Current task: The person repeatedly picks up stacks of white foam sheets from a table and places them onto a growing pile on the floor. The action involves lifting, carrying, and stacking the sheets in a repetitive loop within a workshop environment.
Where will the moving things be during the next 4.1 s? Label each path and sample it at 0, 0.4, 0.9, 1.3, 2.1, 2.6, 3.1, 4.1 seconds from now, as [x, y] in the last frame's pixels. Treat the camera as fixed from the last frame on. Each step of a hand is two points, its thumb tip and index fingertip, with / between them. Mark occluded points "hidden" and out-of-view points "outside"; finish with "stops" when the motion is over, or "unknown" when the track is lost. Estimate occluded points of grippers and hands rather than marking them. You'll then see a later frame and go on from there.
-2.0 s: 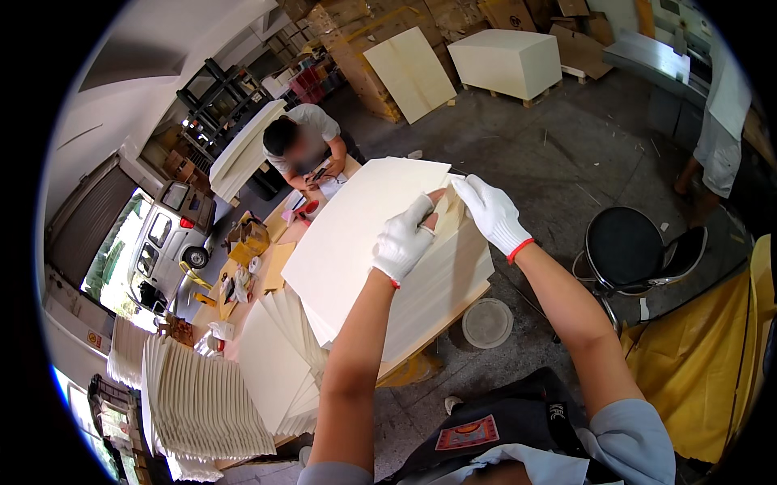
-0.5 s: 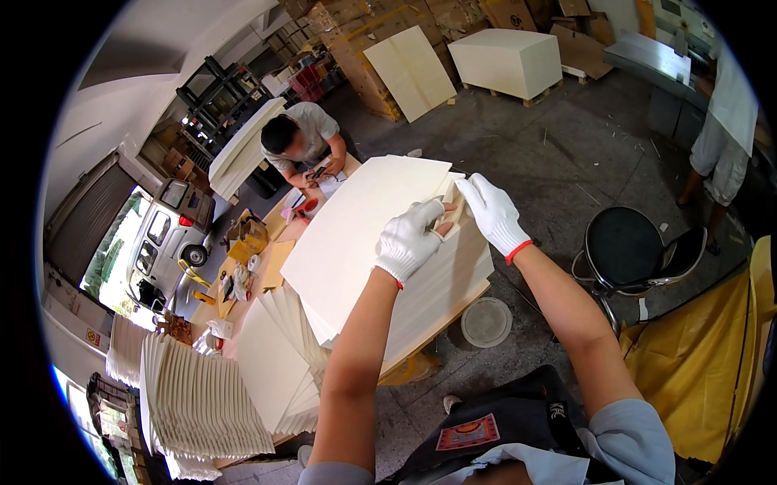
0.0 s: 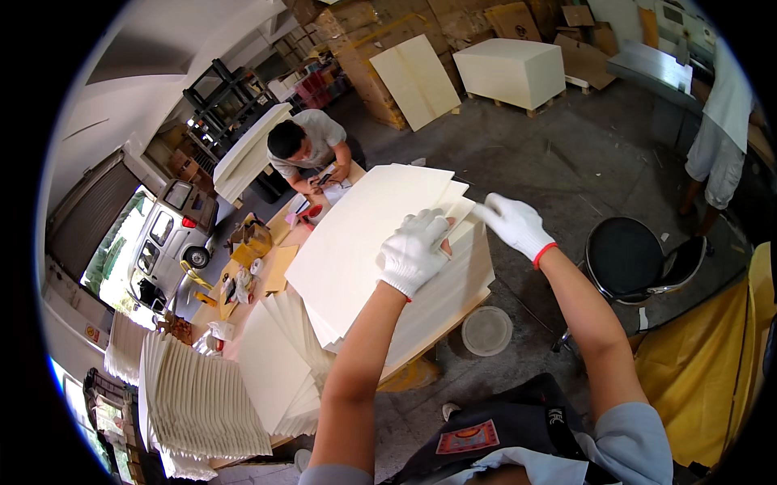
batch of white foam sheets: [367, 245] [369, 247] [370, 245] [370, 245] [370, 243] [369, 243] [369, 244] [392, 289]
left hand: [443, 243]/[451, 221] [448, 226]/[446, 211] [452, 237]/[449, 219] [450, 234]/[452, 212] [454, 238]/[454, 219] [449, 231]/[453, 214] [456, 235]/[462, 214] [357, 356]/[386, 339]
right hand: [477, 207]/[494, 216] [462, 217]/[478, 209] [468, 199]/[470, 210] [466, 199]/[474, 212] [467, 198]/[474, 210] [466, 197]/[473, 211] [469, 197]/[474, 211] [483, 269]/[475, 263]

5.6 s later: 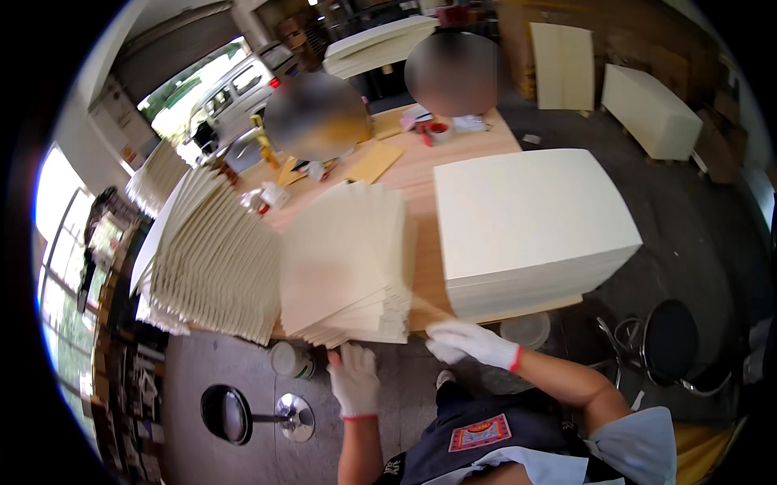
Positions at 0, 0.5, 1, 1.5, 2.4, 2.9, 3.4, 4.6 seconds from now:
left hand: [344, 348]/[354, 341] [594, 233]/[600, 229] [598, 227]/[608, 217] [607, 230]/[612, 210] [608, 227]/[618, 214] [611, 229]/[617, 216] [611, 240]/[612, 222] [612, 239]/[615, 213]
right hand: [427, 307]/[422, 317] [634, 233]/[639, 245] [636, 200]/[630, 222] [643, 204]/[630, 221] [640, 204]/[629, 220] stops

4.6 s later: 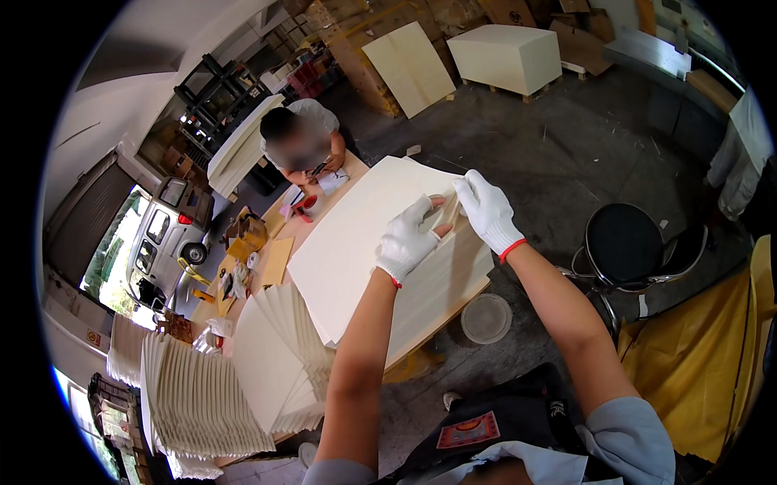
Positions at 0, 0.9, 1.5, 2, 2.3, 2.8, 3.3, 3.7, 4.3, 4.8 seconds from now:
left hand: [447, 226]/[440, 200] [431, 217]/[442, 203] [443, 226]/[444, 205] [442, 226]/[447, 208] [441, 224]/[445, 196] [442, 210]/[438, 185] [449, 225]/[443, 200] [446, 226]/[447, 206] [437, 215]/[446, 203] [447, 226]/[447, 205]
right hand: [456, 181]/[463, 190] [464, 206]/[484, 203] [459, 182]/[468, 199] [461, 183]/[468, 196] [461, 184]/[468, 197] [461, 184]/[468, 202] [461, 183]/[467, 202] [460, 184]/[464, 198] [466, 208]/[479, 202] [460, 186]/[462, 198]

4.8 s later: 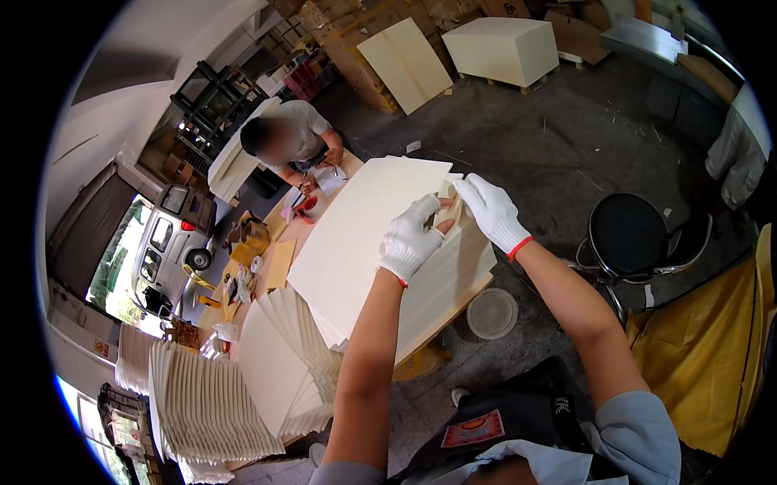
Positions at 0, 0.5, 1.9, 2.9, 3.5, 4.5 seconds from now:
left hand: [447, 223]/[446, 202] [444, 219]/[446, 200] [443, 208]/[440, 185] [443, 221]/[444, 203] [441, 218]/[446, 201] [447, 224]/[451, 204]

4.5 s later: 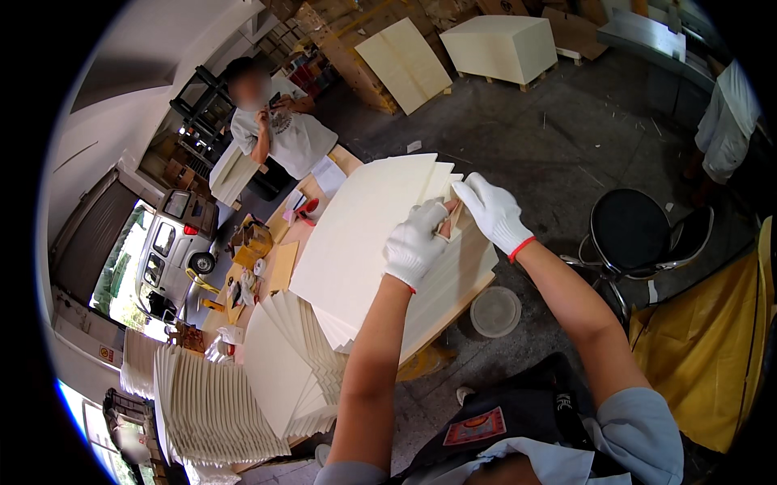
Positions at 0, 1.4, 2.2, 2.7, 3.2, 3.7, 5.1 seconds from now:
batch of white foam sheets: [364, 239] [280, 327] [262, 365] [280, 359] stops
batch of white foam sheets: hidden hidden [397, 243] [397, 243] [386, 242] [380, 245] [379, 245]
left hand: [448, 224]/[451, 204] [311, 404]/[303, 393] [290, 409]/[292, 399] [428, 362]/[432, 344] [433, 223]/[438, 211] [443, 230]/[441, 209] [442, 226]/[443, 210]
right hand: [460, 185]/[468, 186] [348, 297]/[344, 293] [309, 373]/[316, 379] [490, 213]/[498, 217] [452, 200]/[475, 199] [458, 185]/[467, 204] [459, 184]/[466, 200]

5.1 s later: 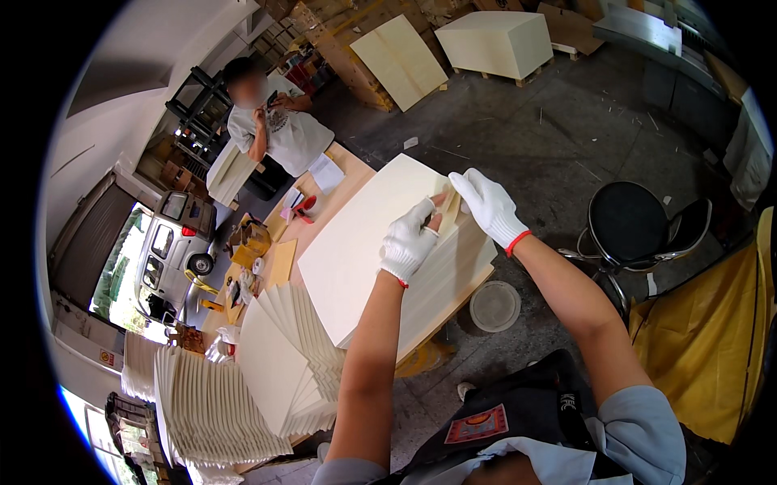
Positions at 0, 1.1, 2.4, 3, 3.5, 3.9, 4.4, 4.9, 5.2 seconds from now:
right hand: [456, 176]/[463, 192] [464, 206]/[482, 201] [459, 180]/[466, 193] [459, 180]/[467, 193] [460, 179]/[468, 195] [465, 200]/[484, 205] [453, 185]/[460, 191] [459, 183]/[465, 192] [459, 183]/[465, 192]

